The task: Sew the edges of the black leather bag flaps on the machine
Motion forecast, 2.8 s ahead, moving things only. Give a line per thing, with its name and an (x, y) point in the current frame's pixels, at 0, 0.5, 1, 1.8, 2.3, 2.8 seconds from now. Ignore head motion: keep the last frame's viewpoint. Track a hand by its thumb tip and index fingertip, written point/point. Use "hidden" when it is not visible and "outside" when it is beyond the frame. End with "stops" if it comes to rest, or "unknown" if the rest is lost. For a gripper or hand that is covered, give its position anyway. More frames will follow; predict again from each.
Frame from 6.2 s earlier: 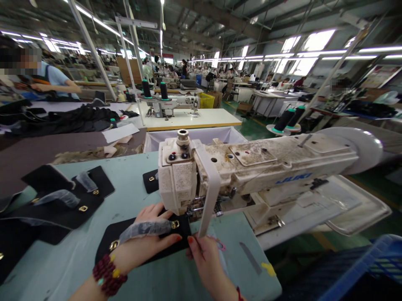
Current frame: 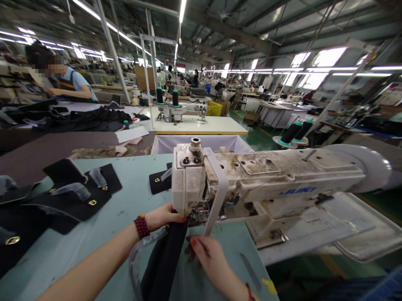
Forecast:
black leather bag flap with wrapped handle: (165, 259) (163, 264) (165, 264) (166, 266) (168, 267) (181, 268)
right hand: (195, 239)/(191, 250) (184, 228)/(186, 244) (185, 228)/(187, 244) (185, 227)/(188, 244) (186, 227)/(187, 243) (191, 231)/(192, 245)

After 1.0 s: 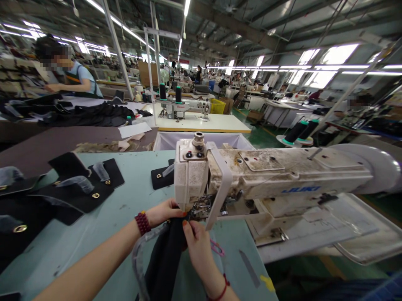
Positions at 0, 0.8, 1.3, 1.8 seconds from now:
black leather bag flap with wrapped handle: (165, 258) (166, 259) (167, 260) (180, 262)

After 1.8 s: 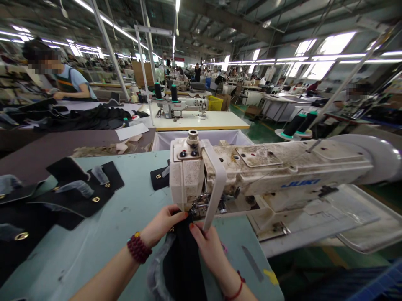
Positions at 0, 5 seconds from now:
black leather bag flap with wrapped handle: (182, 261) (155, 212)

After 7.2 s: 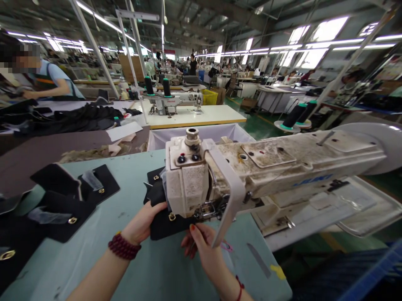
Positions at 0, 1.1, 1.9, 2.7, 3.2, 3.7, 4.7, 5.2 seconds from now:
black leather bag flap with wrapped handle: (166, 211) (164, 210) (163, 207) (161, 208) (160, 207) (154, 218) stops
pink thread snips: (225, 245) (225, 245) (225, 245) (225, 245) (225, 245) (225, 245) (225, 245) (213, 241)
left hand: (172, 203)/(174, 194) (171, 213)/(175, 208) (171, 213)/(174, 212) (171, 216)/(175, 213) (171, 217)/(175, 212) (171, 233)/(171, 223) (172, 231)/(172, 221) (167, 230)/(171, 223)
right hand: (192, 224)/(188, 239) (191, 221)/(186, 236) (191, 223)/(183, 232) unknown

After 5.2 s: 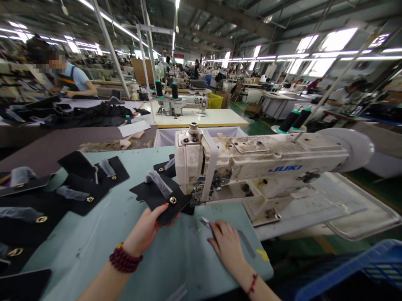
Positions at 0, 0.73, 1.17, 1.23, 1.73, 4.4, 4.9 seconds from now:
black leather bag flap with wrapped handle: (161, 196) (160, 198) (160, 199) (159, 200) (167, 208) (166, 213) (167, 214)
pink thread snips: (208, 225) (193, 204) (189, 207) hidden hidden (217, 220) (217, 220)
left hand: (170, 205)/(173, 202) (167, 209)/(170, 205) (168, 210)/(170, 205) (167, 211)/(170, 205) (168, 212)/(171, 209) (179, 207)/(185, 199) (180, 209)/(184, 201)
right hand: (214, 235)/(213, 226) (188, 204)/(185, 207) (186, 213)/(184, 212) (180, 213)/(179, 212) unknown

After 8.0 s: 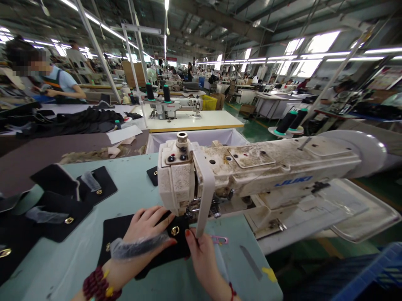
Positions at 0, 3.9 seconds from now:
black leather bag flap with wrapped handle: (146, 244) (148, 232)

